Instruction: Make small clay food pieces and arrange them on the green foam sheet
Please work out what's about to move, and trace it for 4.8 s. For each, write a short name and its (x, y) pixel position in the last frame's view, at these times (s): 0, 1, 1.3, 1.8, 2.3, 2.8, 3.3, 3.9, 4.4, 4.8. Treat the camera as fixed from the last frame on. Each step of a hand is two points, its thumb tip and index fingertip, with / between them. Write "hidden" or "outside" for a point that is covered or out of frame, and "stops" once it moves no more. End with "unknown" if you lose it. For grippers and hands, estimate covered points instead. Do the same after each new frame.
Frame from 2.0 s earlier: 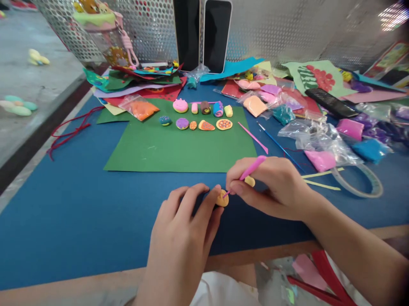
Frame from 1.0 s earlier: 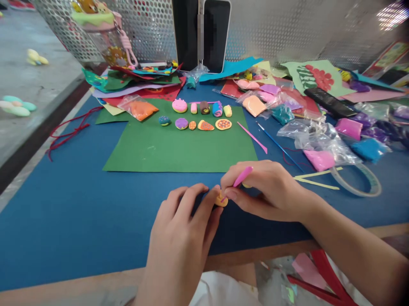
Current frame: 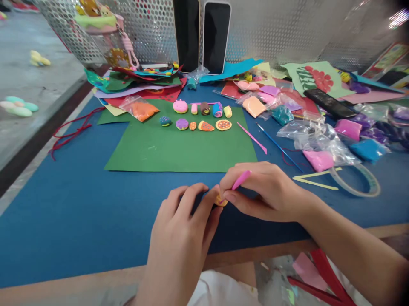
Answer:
yellow rounded-triangle clay piece: (220, 199) (219, 198) (220, 199) (219, 199) (219, 199) (219, 199) (219, 200) (219, 201) (210, 213) (207, 211)
pink clay sculpting tool: (236, 184) (240, 182) (231, 182) (233, 177) (231, 179) (232, 173) (232, 171) (260, 155) (250, 194) (247, 213)
left hand: (213, 207)/(219, 194) (213, 206)/(218, 194) (212, 205)/(218, 195) (215, 206)/(216, 195) (216, 207)/(216, 194) (217, 207)/(217, 193) (218, 208)/(217, 193) (217, 206)/(217, 196) (213, 220)/(202, 207) (211, 223)/(212, 191)
right hand: (226, 197)/(231, 203) (224, 196)/(228, 202) (222, 195)/(223, 202) (222, 190)/(224, 197) (220, 189)/(223, 197) (223, 182)/(226, 190) (225, 180)/(227, 188) (249, 159)/(244, 171) (226, 203)/(217, 190) (218, 231)/(219, 195)

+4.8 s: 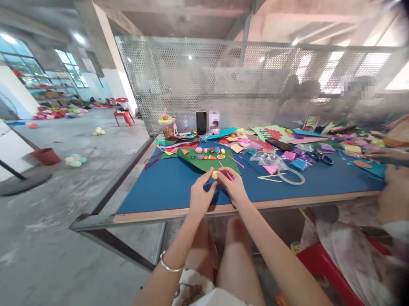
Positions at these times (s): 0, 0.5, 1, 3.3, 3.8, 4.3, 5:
yellow rounded-triangle clay piece: (215, 175) (213, 180) (213, 182) hidden hidden (221, 166) (221, 165)
pink clay sculpting tool: (227, 173) (225, 182) hidden hidden hidden (236, 151) (233, 158)
right hand: (217, 173)/(219, 172) (215, 178)/(216, 175) (215, 182)/(216, 176) unknown

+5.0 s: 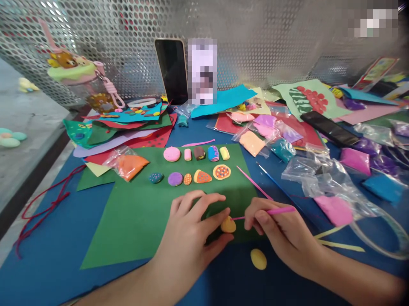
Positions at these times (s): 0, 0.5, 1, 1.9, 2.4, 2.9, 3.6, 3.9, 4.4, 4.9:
yellow rounded-triangle clay piece: (228, 224) (230, 225) (230, 226) (230, 227) (226, 234) stops
pink clay sculpting tool: (265, 213) (268, 216) (265, 220) (274, 226) (258, 207) (267, 200) (235, 235) (240, 237) (242, 244) (262, 193)
left hand: (226, 230)/(232, 215) (229, 242)/(230, 214) (223, 244)/(228, 215) (222, 245)/(229, 214) (227, 249)/(229, 212) (227, 239)/(228, 215) (203, 236)/(211, 232) (200, 243)/(214, 224) (204, 267)/(219, 236) (172, 186)/(173, 171)
right hand: (256, 212)/(249, 231) (256, 216)/(250, 232) (254, 221)/(247, 237) (263, 224)/(252, 240) (246, 216)/(242, 215) (260, 198)/(251, 194) (249, 231)/(240, 229) (250, 236)/(237, 236) (253, 238)/(242, 242) (280, 196)/(273, 196)

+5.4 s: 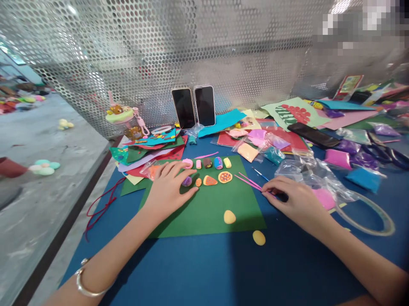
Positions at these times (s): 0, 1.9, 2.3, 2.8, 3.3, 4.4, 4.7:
yellow rounded-triangle clay piece: (229, 217) (229, 217) (230, 218) (239, 218) (233, 232) (239, 250) (231, 244)
right hand: (267, 191)/(263, 193) (265, 192)/(260, 194) (265, 194)/(259, 197) (255, 213)/(245, 211) (236, 245)/(225, 225) (255, 266)/(245, 225) (244, 295)/(231, 239)

